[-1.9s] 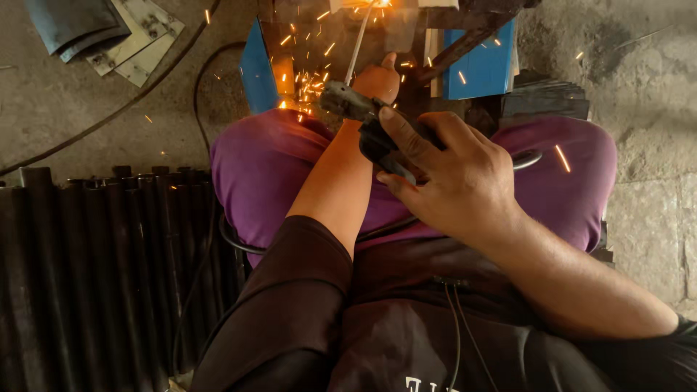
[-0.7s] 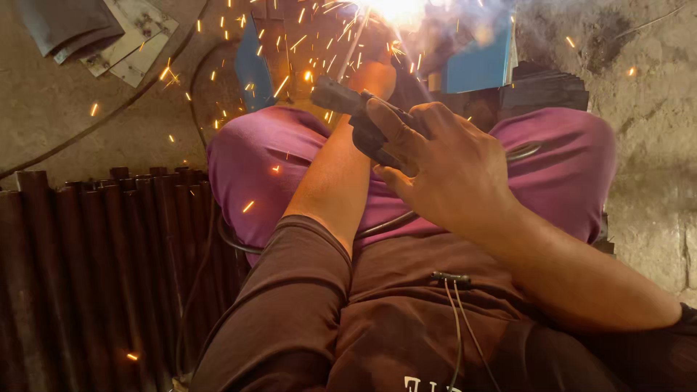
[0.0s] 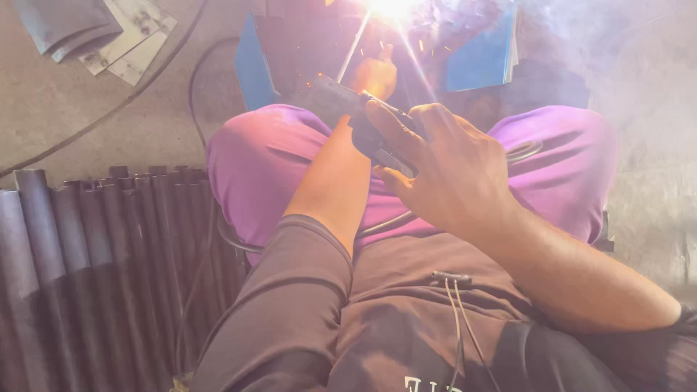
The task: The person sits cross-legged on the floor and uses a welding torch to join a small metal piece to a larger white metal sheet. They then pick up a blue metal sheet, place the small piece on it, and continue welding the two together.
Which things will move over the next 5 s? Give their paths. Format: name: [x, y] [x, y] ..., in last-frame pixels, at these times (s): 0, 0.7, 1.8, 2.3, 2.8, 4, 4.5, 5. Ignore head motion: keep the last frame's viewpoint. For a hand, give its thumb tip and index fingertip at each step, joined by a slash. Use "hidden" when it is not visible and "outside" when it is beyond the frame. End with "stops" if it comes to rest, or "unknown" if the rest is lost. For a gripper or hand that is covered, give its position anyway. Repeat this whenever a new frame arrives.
black welding torch (electrode holder): [366, 115] [364, 114] [365, 109] [663, 94] [617, 75] [613, 75] [602, 76] [592, 74]
left hand: [390, 53]/[385, 64] [388, 51]/[384, 62] [395, 60]/[385, 55] [407, 100]/[390, 68] [394, 124]/[377, 71] [389, 135]/[373, 130] stops
right hand: [381, 165]/[370, 105] [373, 167]/[365, 103] [378, 170]/[378, 93] [612, 104]/[663, 48] [580, 110]/[636, 55] [572, 99]/[607, 59] [562, 96]/[616, 46] [554, 103]/[619, 43]

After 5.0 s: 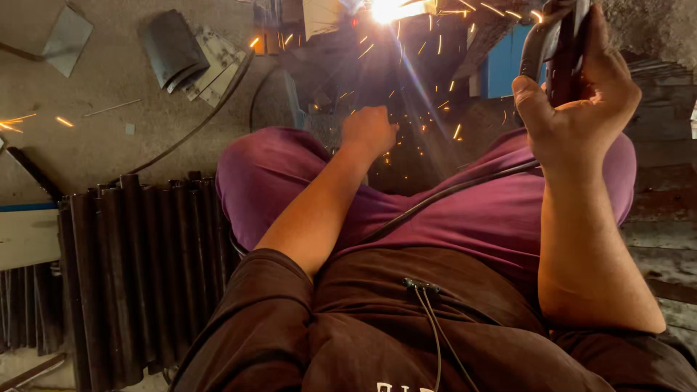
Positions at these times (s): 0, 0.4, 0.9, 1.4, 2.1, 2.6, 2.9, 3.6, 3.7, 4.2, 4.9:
black welding torch (electrode holder): [563, 49] [570, 47] [578, 45] [582, 46] [581, 49] [583, 47] [596, 40] [353, 106] [309, 124] [301, 103] [307, 87]
left hand: [397, 128]/[382, 122] [410, 146]/[397, 137] [397, 175]/[379, 163] [262, 162]/[244, 140] [264, 161]/[244, 134] [267, 159]/[249, 142] [284, 155]/[258, 139] [453, 266]/[443, 236] [456, 254]/[454, 224] [452, 257]/[453, 222] [449, 257]/[468, 225]
right hand: [527, 85]/[586, 11] [529, 81]/[590, 12] [540, 67]/[594, 6] [544, 69]/[576, 23] [545, 67]/[561, 34] [547, 70]/[571, 25] [586, 46]/[599, 21] [375, 153]/[377, 110] [342, 169]/[328, 132] [333, 143]/[315, 110] [338, 134]/[327, 99]

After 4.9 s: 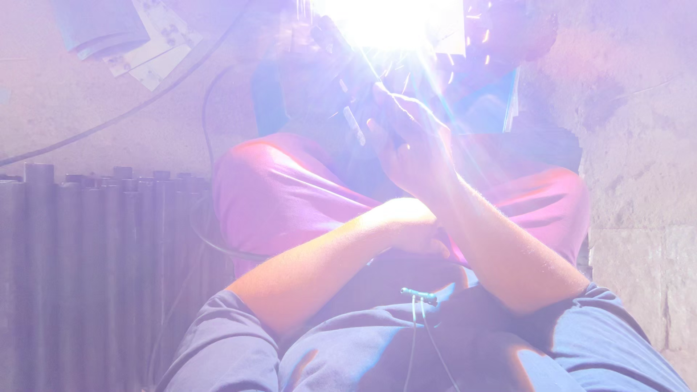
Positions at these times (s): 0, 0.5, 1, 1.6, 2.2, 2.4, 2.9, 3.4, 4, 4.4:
black welding torch (electrode holder): [357, 74] [362, 73] [369, 73] [371, 69] [374, 66] [375, 65] [380, 81] [370, 78] stops
left hand: [442, 256]/[455, 229] [445, 256]/[462, 228] [446, 256]/[452, 231] [444, 250]/[447, 229] [421, 191]/[420, 190] [415, 185]/[417, 178] [420, 164]/[415, 160] [422, 163]/[420, 149] [425, 158]/[422, 142] [420, 165]/[416, 163]
right hand: [373, 127]/[378, 89] [374, 121]/[380, 84] [378, 116]/[387, 78] [381, 115]/[390, 75] [385, 113]/[395, 73] [384, 112]/[395, 71] [387, 111]/[394, 73] [382, 126]/[389, 87] [383, 123]/[391, 83] [384, 120]/[396, 81]

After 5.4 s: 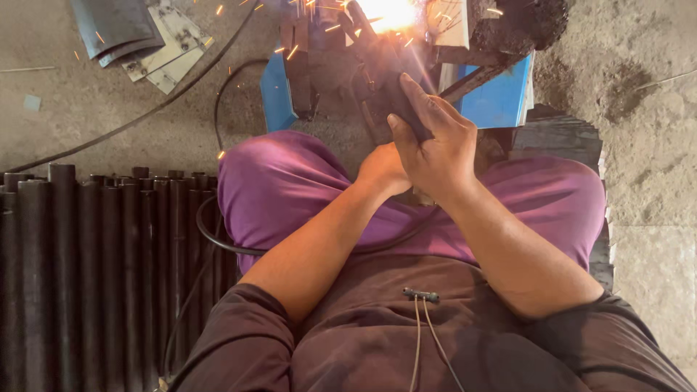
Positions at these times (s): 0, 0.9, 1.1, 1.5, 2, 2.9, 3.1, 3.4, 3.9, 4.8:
black welding torch (electrode holder): [383, 71] [421, 60] [532, 28] [622, 71] [571, 74] [564, 80] [564, 80] [567, 79] stops
left hand: [429, 166]/[425, 156] [422, 163]/[409, 157] [418, 164]/[401, 156] [413, 167]/[396, 158] [409, 172]/[393, 162] [410, 170]/[394, 152] [408, 170]/[393, 161] [406, 169]/[390, 159] [409, 168]/[393, 158] [409, 165]/[394, 158]
right hand: [394, 117]/[408, 75] [422, 110]/[437, 58] [515, 77]/[535, 42] [625, 84]/[615, 65] [518, 107]/[591, 63] [513, 111]/[582, 64] [515, 109]/[579, 65] [516, 106]/[580, 62] stops

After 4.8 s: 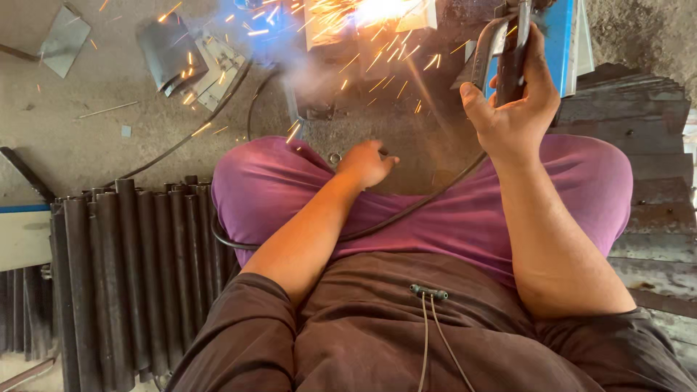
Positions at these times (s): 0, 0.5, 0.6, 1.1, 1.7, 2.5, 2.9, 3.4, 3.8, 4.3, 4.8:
black welding torch (electrode holder): [512, 50] [507, 51] [507, 51] [568, 48] [584, 8] outside outside outside outside outside outside
white metal sheet: [370, 15] [370, 15] [370, 15] [370, 15] [371, 12] outside outside stops
small grey bent metal strip: [374, 40] [374, 40] [374, 40] [374, 40] [326, 45] [327, 23] [329, 17] stops
left hand: [396, 161]/[384, 154] [397, 141]/[390, 140] [396, 132]/[392, 137] [349, 77]/[374, 77] [302, 74]/[323, 91] [307, 92]/[306, 80] [311, 92]/[315, 86] [308, 93]/[307, 83] [309, 85]/[309, 75] [306, 91]/[303, 78] [312, 80]/[311, 69]
right hand: [466, 87]/[520, 29] [461, 88]/[520, 29] [464, 90]/[519, 30] [600, 41]/[555, 43] [549, 43]/[564, 14] outside outside outside outside outside outside

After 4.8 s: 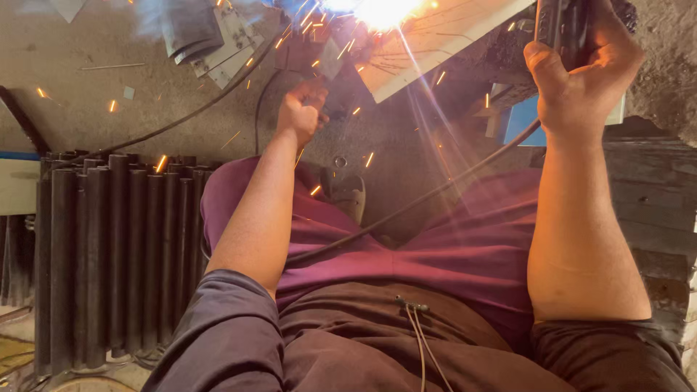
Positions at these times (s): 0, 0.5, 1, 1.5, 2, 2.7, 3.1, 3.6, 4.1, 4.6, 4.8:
black welding torch (electrode holder): [563, 28] [560, 31] [556, 31] [558, 29] [572, 30] [651, 254] [671, 269] hidden hidden hidden hidden
white metal sheet: [425, 29] [425, 29] [425, 29] [425, 29] [425, 29] [425, 29] [476, 0] outside outside outside outside
small grey bent metal strip: [345, 44] [345, 44] [345, 44] [345, 44] [345, 44] [368, 28] [393, 13] outside outside outside outside
left hand: [324, 94]/[325, 83] [322, 94]/[318, 83] [323, 92]/[323, 84] [327, 102]/[317, 81] [405, 185]/[405, 167] [333, 60]/[345, 76] [352, 39]/[358, 61] outside outside [462, 22]/[469, 37] [417, 27]/[425, 40]
right hand: [536, 45]/[548, 27] [535, 42]/[548, 44] [526, 47]/[546, 51] [534, 42]/[553, 52] [580, 21]/[575, 17] [672, 252]/[632, 247] outside [687, 150]/[643, 148] outside outside outside

